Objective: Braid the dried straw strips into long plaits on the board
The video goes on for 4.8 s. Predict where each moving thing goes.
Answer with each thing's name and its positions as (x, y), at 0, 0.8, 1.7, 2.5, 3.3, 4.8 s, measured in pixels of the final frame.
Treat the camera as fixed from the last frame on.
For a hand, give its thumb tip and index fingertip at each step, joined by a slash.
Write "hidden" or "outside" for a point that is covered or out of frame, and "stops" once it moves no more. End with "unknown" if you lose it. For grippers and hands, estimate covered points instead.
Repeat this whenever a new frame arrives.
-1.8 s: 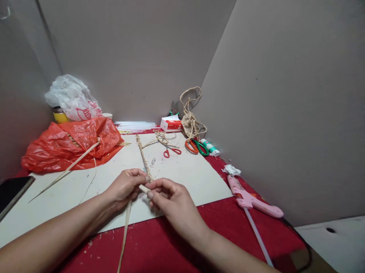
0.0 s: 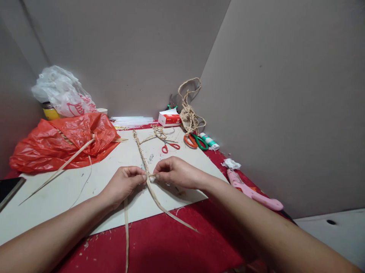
straw plait with loose strands: (146, 168) (146, 169) (140, 167) (147, 166) (145, 174) (141, 174)
left hand: (151, 177)/(149, 179) (150, 177)/(147, 180) (146, 178)/(146, 178) (149, 183)/(150, 187) (158, 241)/(153, 249) (146, 184)/(139, 193)
right hand: (157, 177)/(155, 180) (147, 187)/(145, 196) (137, 174)/(143, 188) (146, 181)/(148, 188) (145, 186)/(143, 191) (149, 185)/(152, 194)

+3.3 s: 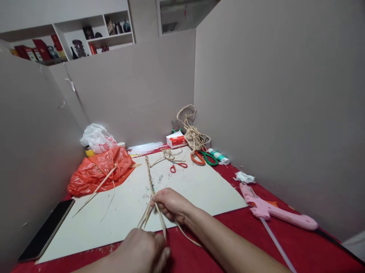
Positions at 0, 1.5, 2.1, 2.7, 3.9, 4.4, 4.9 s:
left hand: (164, 245)/(162, 254) (155, 200)/(150, 207) (152, 200)/(147, 206) (151, 200)/(149, 207) (157, 227)/(152, 239) (153, 203)/(154, 208) (154, 199)/(150, 209)
right hand: (154, 200)/(152, 204) (158, 200)/(162, 208) (151, 213)/(153, 219) (151, 199)/(154, 209) (150, 200)/(150, 207) (150, 201)/(153, 209) (155, 204)/(158, 212)

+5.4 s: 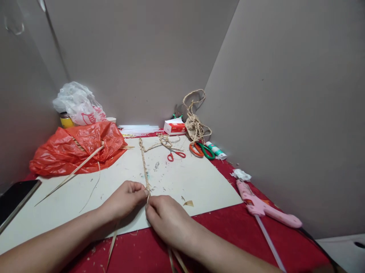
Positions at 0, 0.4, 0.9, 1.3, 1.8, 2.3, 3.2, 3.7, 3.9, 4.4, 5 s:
left hand: (152, 194)/(144, 203) (154, 194)/(146, 199) (151, 197)/(147, 203) (146, 205)/(147, 208) (153, 213)/(152, 225) (153, 201)/(154, 207) (155, 193)/(153, 204) (155, 195)/(147, 205) (156, 195)/(146, 206) (155, 193)/(149, 202) (147, 199)/(142, 211)
right hand: (150, 205)/(150, 217) (157, 190)/(158, 202) (151, 197)/(156, 205) (152, 198)/(157, 207) (150, 197)/(150, 204) (152, 198)/(153, 206) (154, 199)/(156, 203) (155, 202)/(153, 214) (153, 216)/(151, 215) (151, 191)/(150, 204) (151, 200)/(152, 211)

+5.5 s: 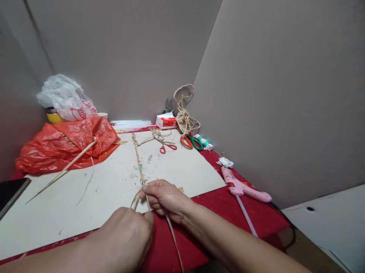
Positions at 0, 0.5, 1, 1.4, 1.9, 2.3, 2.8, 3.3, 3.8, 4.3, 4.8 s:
left hand: (146, 231)/(146, 235) (146, 186)/(146, 196) (146, 187)/(145, 197) (148, 185)/(147, 199) (151, 185)/(145, 193) (152, 188)/(149, 197) (139, 204)/(144, 202) (144, 184)/(145, 186) (146, 189)/(151, 197) (149, 189)/(144, 199) (151, 190)/(146, 195)
right hand: (142, 189)/(142, 197) (144, 186)/(146, 195) (147, 192)/(148, 202) (148, 197)/(143, 209) (156, 181)/(157, 191) (145, 187)/(152, 199) (145, 190)/(155, 198) (146, 191)/(146, 197) (149, 192)/(149, 203) (154, 194)/(153, 206) (146, 219)/(158, 233)

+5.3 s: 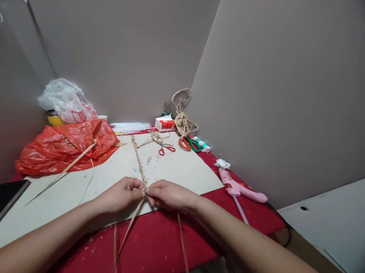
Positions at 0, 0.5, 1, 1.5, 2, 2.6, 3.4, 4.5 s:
left hand: (150, 195)/(148, 200) (142, 210)/(145, 211) (144, 184)/(144, 183) (149, 192)/(151, 204) (150, 194)/(150, 206) (154, 194)/(150, 201) (146, 202)/(142, 211) (150, 195)/(152, 206)
right hand: (145, 191)/(150, 206) (144, 192)/(152, 203) (148, 190)/(148, 197) (151, 197)/(149, 207) (153, 200)/(151, 212) (155, 187)/(154, 195) (149, 198)/(153, 207) (151, 198)/(151, 209)

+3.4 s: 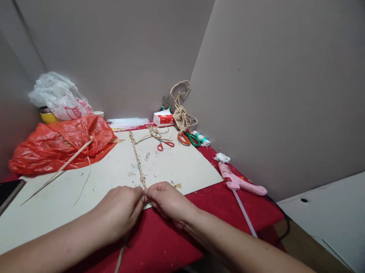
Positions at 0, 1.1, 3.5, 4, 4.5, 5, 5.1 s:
straw plait with loose strands: (143, 180) (144, 180) (132, 129) (136, 110) (136, 115) (129, 121) (130, 120)
left hand: (144, 199)/(141, 208) (148, 192)/(150, 203) (128, 139)/(126, 152) (137, 106)/(138, 110) (134, 112)/(134, 115) (123, 116)/(123, 116) (128, 114)/(126, 117)
right hand: (147, 194)/(151, 203) (149, 195)/(149, 205) (142, 105)/(144, 110) (141, 112)/(136, 113) (141, 118)/(139, 117) (142, 120)/(137, 119) (136, 125)/(132, 124)

